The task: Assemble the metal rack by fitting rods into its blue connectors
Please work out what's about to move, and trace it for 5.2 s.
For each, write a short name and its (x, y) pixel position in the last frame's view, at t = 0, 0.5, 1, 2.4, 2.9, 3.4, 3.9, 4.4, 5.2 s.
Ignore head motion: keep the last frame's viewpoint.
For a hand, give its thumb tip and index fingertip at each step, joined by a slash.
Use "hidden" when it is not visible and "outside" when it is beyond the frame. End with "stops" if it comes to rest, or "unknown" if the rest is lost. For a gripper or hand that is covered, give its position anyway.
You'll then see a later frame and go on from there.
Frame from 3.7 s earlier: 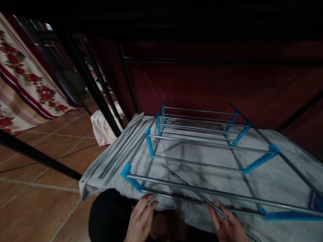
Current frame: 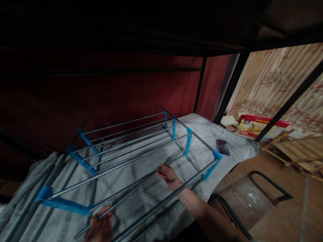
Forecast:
silver metal rod: (143, 181) (144, 179) (143, 178) (147, 175) (147, 175) (146, 176) (147, 175) stops
right hand: (161, 165)/(161, 167) (162, 164)/(162, 166) (162, 165)/(163, 166) (88, 213)/(84, 213) (88, 212)/(82, 213) (84, 215)/(81, 214) (87, 212)/(84, 211) (90, 210)/(86, 210) (89, 210)/(88, 210)

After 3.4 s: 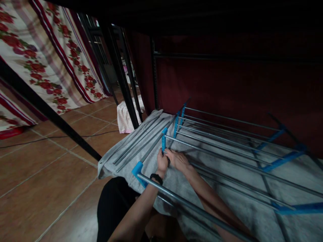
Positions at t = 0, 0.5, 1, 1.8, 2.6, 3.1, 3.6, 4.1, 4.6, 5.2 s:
silver metal rod: (215, 174) (215, 174) (215, 174) (216, 174) (212, 168) (209, 169) (209, 169) (213, 171) stops
right hand: (167, 155)/(164, 152) (168, 155)/(165, 152) (169, 155)/(166, 152) (168, 154)/(166, 153) (202, 166)/(195, 160) (204, 168)/(201, 165) (200, 166)/(200, 165) (207, 188)/(203, 174) (224, 194)/(222, 183) (218, 187)/(211, 178)

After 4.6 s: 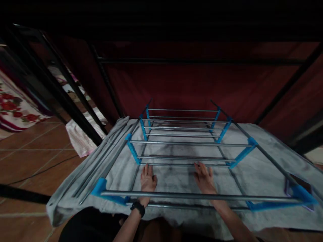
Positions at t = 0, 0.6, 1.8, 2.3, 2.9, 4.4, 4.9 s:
left hand: (153, 177)/(152, 166) (152, 174)/(151, 166) (139, 167)/(140, 166) (139, 168)/(140, 167) (140, 166)/(139, 166) (144, 167)/(135, 163) (156, 184)/(153, 176)
right hand: (197, 175)/(194, 166) (191, 171)/(186, 165) (166, 166)/(162, 164) (165, 167)/(162, 164) (171, 167)/(169, 164) (181, 177)/(172, 174) (192, 180)/(186, 172)

